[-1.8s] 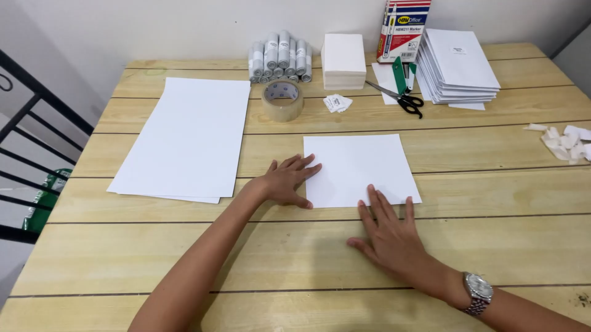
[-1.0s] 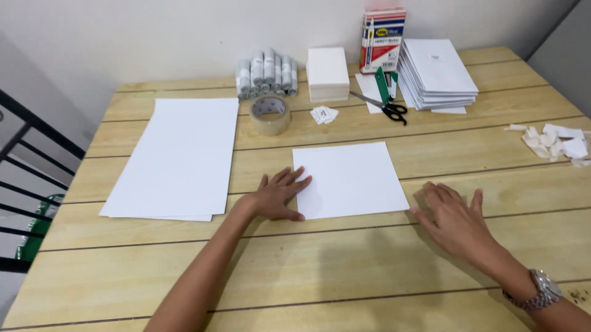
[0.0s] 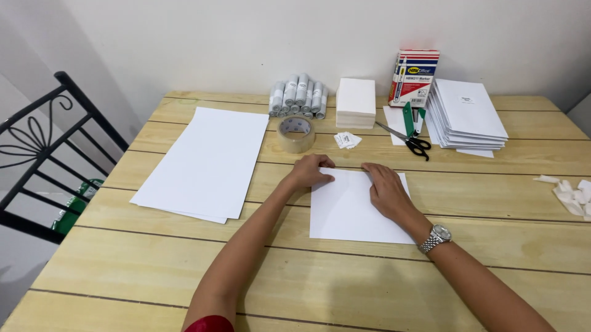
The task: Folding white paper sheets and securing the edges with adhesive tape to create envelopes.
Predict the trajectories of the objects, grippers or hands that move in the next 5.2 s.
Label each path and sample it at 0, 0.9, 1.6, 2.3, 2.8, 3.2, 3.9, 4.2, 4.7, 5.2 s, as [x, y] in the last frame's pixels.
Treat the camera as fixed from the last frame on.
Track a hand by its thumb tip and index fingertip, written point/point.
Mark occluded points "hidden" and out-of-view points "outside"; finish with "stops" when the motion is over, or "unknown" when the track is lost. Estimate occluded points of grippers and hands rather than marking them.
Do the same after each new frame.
left hand: [332, 180]/[333, 165] [346, 174]/[348, 171] [346, 177]/[349, 176] [349, 179]/[352, 180] [348, 178]/[351, 180] [347, 178]/[351, 180] [347, 178]/[352, 179] [343, 177]/[347, 178] stops
right hand: [378, 185]/[362, 166] [374, 184]/[362, 153] [372, 185]/[361, 156] [371, 184]/[361, 159] [375, 186]/[365, 168] [381, 187]/[371, 167] [390, 188]/[378, 173] [391, 189]/[381, 175] [398, 190]/[392, 174] [401, 189]/[399, 181]

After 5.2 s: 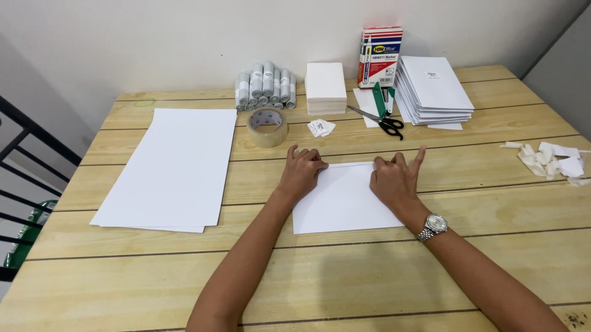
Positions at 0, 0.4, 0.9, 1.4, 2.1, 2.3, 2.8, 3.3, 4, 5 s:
folded white paper sheet: [347, 196] [346, 197] [348, 197] [346, 198] [347, 199] [349, 198] [348, 201] [350, 200] [336, 200] [338, 222]
left hand: [321, 167]/[325, 168] [312, 166]/[320, 164] [302, 170]/[310, 169] [299, 168]/[306, 169] [298, 179]/[297, 164] [349, 182]/[349, 155] [339, 185]/[316, 165] [317, 187]/[288, 168] [311, 186]/[284, 166] [321, 187]/[319, 189]
right hand: [380, 172]/[377, 163] [379, 171]/[375, 166] [379, 170]/[376, 165] [379, 170]/[376, 166] [372, 170]/[362, 167] [373, 171]/[361, 166] [377, 171]/[363, 168] [387, 170]/[383, 165] [343, 172]/[342, 166] [328, 187]/[329, 184]

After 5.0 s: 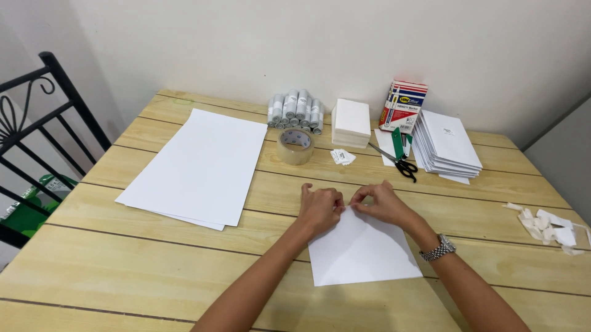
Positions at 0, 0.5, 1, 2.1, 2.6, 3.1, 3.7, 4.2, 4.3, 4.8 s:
folded white paper sheet: [360, 242] [361, 239] [392, 249] [375, 256] stops
roll of clear tape: [295, 147] [295, 147] [295, 147] [356, 171] [368, 185] [372, 189] [379, 222] [377, 222] [380, 221] [378, 229]
left hand: [342, 209]/[339, 210] [338, 209]/[337, 209] [300, 222]/[297, 229] [357, 195]/[353, 180] [388, 227]/[372, 192] [392, 199]/[377, 199] [402, 179]/[395, 168] [403, 183]/[399, 185] stops
right hand: [350, 209]/[351, 207] [394, 193]/[389, 189] [374, 194]/[372, 191] [392, 158]/[381, 148] [390, 162]/[392, 156] [410, 149]/[411, 150] [410, 175]/[408, 176] [421, 198]/[409, 179] [416, 210]/[414, 173] [420, 170]/[417, 165]

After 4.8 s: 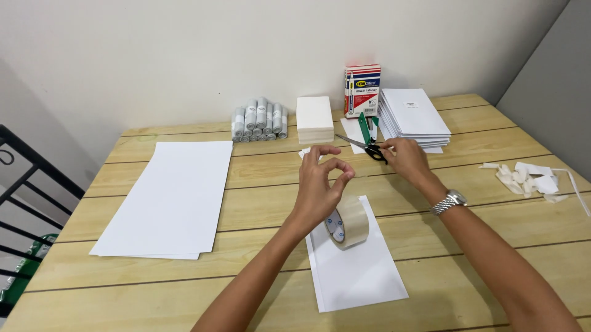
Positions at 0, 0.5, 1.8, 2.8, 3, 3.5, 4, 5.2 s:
roll of clear tape: [347, 223] [337, 213] [336, 213] [333, 214] [334, 215] [334, 216] [338, 222] [257, 181]
black-handled scissors: [366, 148] [366, 150] [393, 179] [381, 178] [383, 179] [386, 179] [389, 182] [384, 170]
cut piece of clear tape: hidden hidden hidden hidden hidden hidden [302, 168] [268, 153]
left hand: [352, 175]/[350, 176] [339, 179]/[342, 171] [328, 174]/[340, 168] [327, 175]/[339, 170] [327, 174]/[339, 169] [327, 174]/[338, 169] [345, 212]/[302, 170] [257, 195]/[263, 157]
right hand: [384, 152]/[381, 148] [381, 159]/[380, 158] [428, 202]/[398, 169] [410, 196]/[385, 170] [410, 195]/[386, 172] [412, 187]/[389, 172] [407, 196]/[391, 176] [391, 185]/[394, 172]

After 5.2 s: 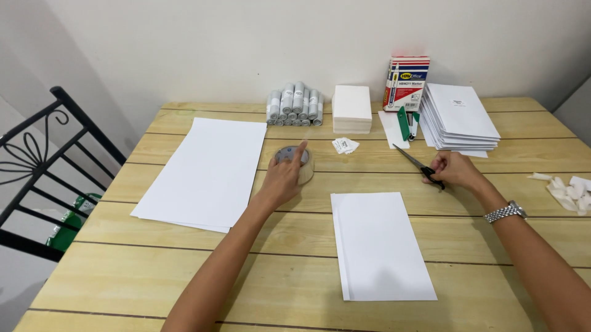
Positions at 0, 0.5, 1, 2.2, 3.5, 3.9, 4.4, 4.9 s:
cut piece of clear tape: [307, 137] [310, 145] [352, 165] [360, 176] [333, 193] stops
left hand: [292, 178]/[303, 141] [296, 180]/[306, 148] [325, 195]/[339, 170] [333, 236]/[334, 212] [345, 247]/[335, 216] stops
right hand: [427, 184]/[432, 171] [427, 183]/[427, 176] [360, 165]/[358, 155] [369, 166]/[366, 168] [331, 185]/[337, 199] stops

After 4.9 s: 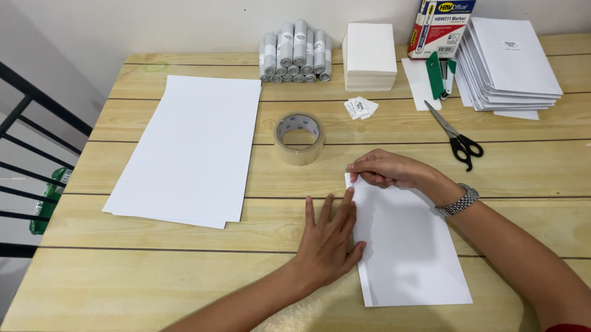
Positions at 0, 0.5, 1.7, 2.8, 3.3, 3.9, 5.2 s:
roll of clear tape: [299, 138] [299, 138] [299, 138] [299, 138] [299, 138] [299, 138] [384, 145]
left hand: [365, 243]/[352, 207] [365, 243]/[352, 203] [361, 244]/[353, 199] [359, 246]/[353, 202] [360, 244]/[353, 200] [356, 249]/[354, 203] [394, 180]/[382, 167]
right hand: [348, 168]/[354, 183] [350, 168]/[355, 183] [350, 194]/[355, 180] [351, 175]/[354, 149] [351, 177]/[354, 149] [352, 192]/[360, 147] [410, 135]/[411, 111]

